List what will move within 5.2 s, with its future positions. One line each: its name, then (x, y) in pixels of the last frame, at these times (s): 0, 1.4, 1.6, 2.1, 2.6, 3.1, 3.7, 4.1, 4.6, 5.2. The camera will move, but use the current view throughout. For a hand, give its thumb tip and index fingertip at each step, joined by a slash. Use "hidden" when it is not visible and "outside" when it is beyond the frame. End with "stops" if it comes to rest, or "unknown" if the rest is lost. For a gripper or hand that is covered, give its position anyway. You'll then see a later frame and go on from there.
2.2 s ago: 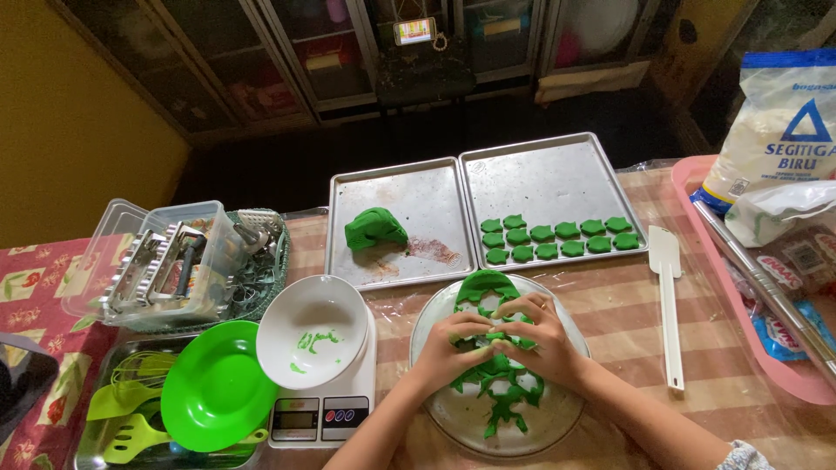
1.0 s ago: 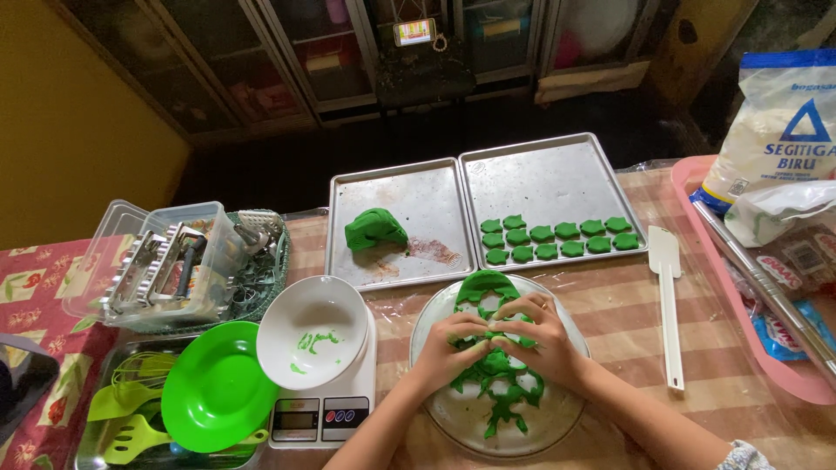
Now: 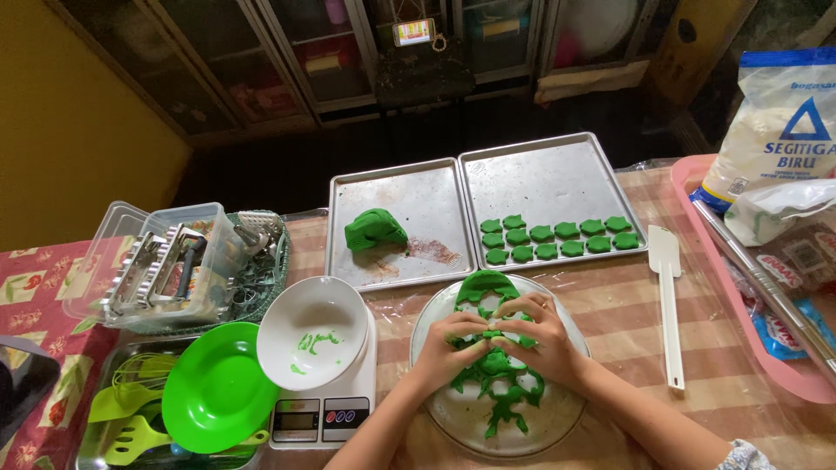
small cookie cutter with green dough: (491, 336) (465, 330) (465, 329) (476, 328) (466, 333) (461, 332) (477, 329) stops
left hand: (491, 342)/(492, 331) (484, 323)/(488, 315) (483, 321)/(488, 314) (491, 338)/(488, 317) (485, 334)/(485, 325) stops
right hand: (494, 341)/(493, 329) (506, 341)/(504, 324) (505, 331)/(506, 323) (503, 323)/(503, 320) (491, 336)/(491, 322) (494, 329)/(496, 325) (494, 332)/(494, 327) (491, 334)/(493, 328) (491, 339)/(491, 328) (488, 343)/(493, 332)

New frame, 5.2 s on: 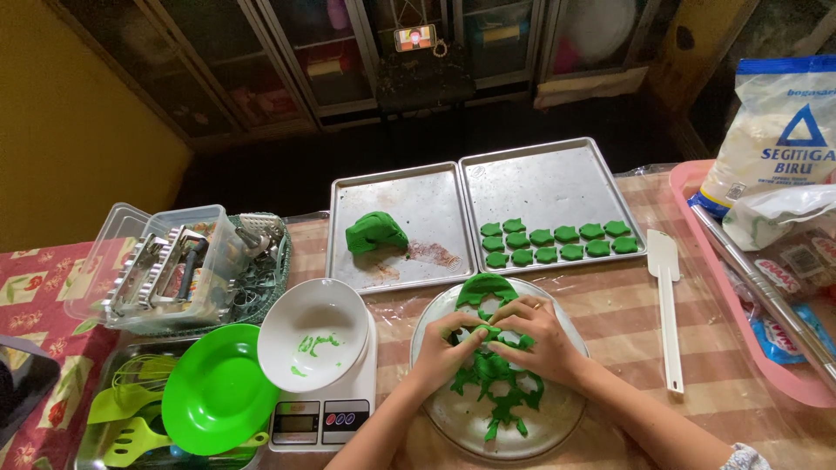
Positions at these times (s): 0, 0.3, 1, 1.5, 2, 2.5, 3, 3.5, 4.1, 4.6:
left hand: (485, 331)/(487, 326) (486, 332)/(485, 320) (488, 336)/(484, 319) (488, 337)/(486, 318) (489, 339)/(491, 312) (487, 339)/(490, 308) (486, 336)/(487, 306) (484, 334)/(484, 304) (486, 335)/(486, 314) (486, 335)/(487, 318)

